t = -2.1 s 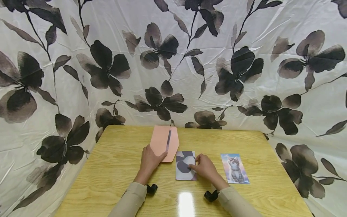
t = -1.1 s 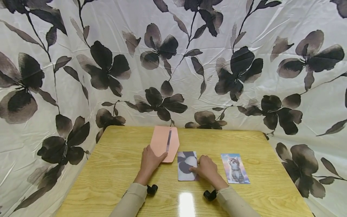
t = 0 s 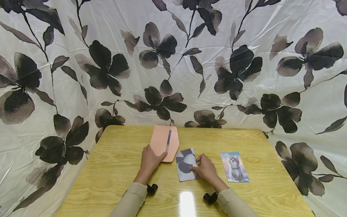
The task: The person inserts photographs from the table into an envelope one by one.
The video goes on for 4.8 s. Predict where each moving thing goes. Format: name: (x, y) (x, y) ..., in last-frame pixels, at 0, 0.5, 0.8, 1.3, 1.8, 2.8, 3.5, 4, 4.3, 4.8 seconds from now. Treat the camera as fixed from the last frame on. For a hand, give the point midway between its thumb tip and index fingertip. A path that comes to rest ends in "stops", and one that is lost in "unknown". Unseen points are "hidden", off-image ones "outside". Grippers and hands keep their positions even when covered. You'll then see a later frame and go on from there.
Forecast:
gray and white abstract photograph: (187, 165) (187, 165) (188, 165) (193, 156) (188, 145) (178, 139) (176, 140) (174, 140) stops
right hand: (188, 164) (189, 162) (191, 163) (196, 153) (192, 144) (182, 139) (180, 140) (176, 139) (174, 139) (171, 139)

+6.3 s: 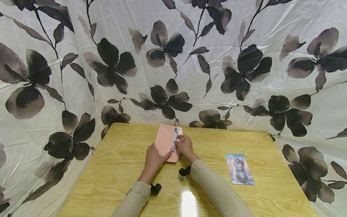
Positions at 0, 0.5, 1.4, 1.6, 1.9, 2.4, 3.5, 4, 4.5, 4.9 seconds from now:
right hand: (171, 139) (170, 139) (175, 140) (179, 140) (185, 142) (196, 144) (225, 154) (232, 161) (237, 170) (236, 169)

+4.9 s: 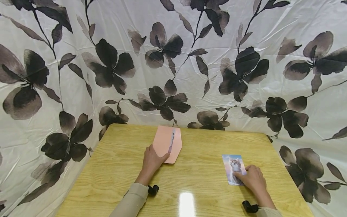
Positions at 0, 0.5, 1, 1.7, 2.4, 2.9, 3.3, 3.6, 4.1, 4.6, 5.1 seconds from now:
kitten photograph: (235, 170) (230, 169) (221, 166) (210, 158) (200, 147) (192, 143) (188, 141) (185, 141) (182, 141) (179, 140) (177, 140)
right hand: (234, 170) (231, 167) (223, 164) (213, 156) (203, 146) (196, 143) (191, 141) (188, 141) (185, 140) (182, 140) (179, 140)

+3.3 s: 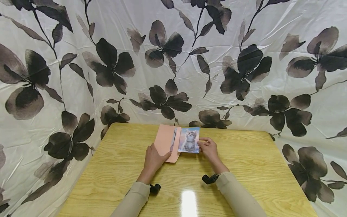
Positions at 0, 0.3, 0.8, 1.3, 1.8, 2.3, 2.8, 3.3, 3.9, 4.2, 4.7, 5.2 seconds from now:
kitten photograph: (189, 140) (186, 140) (183, 140) (180, 139) (179, 139) (176, 139) (176, 140) stops
right hand: (193, 140) (190, 140) (187, 139) (184, 139) (180, 139) (177, 139) (175, 139) (173, 139) (170, 139) stops

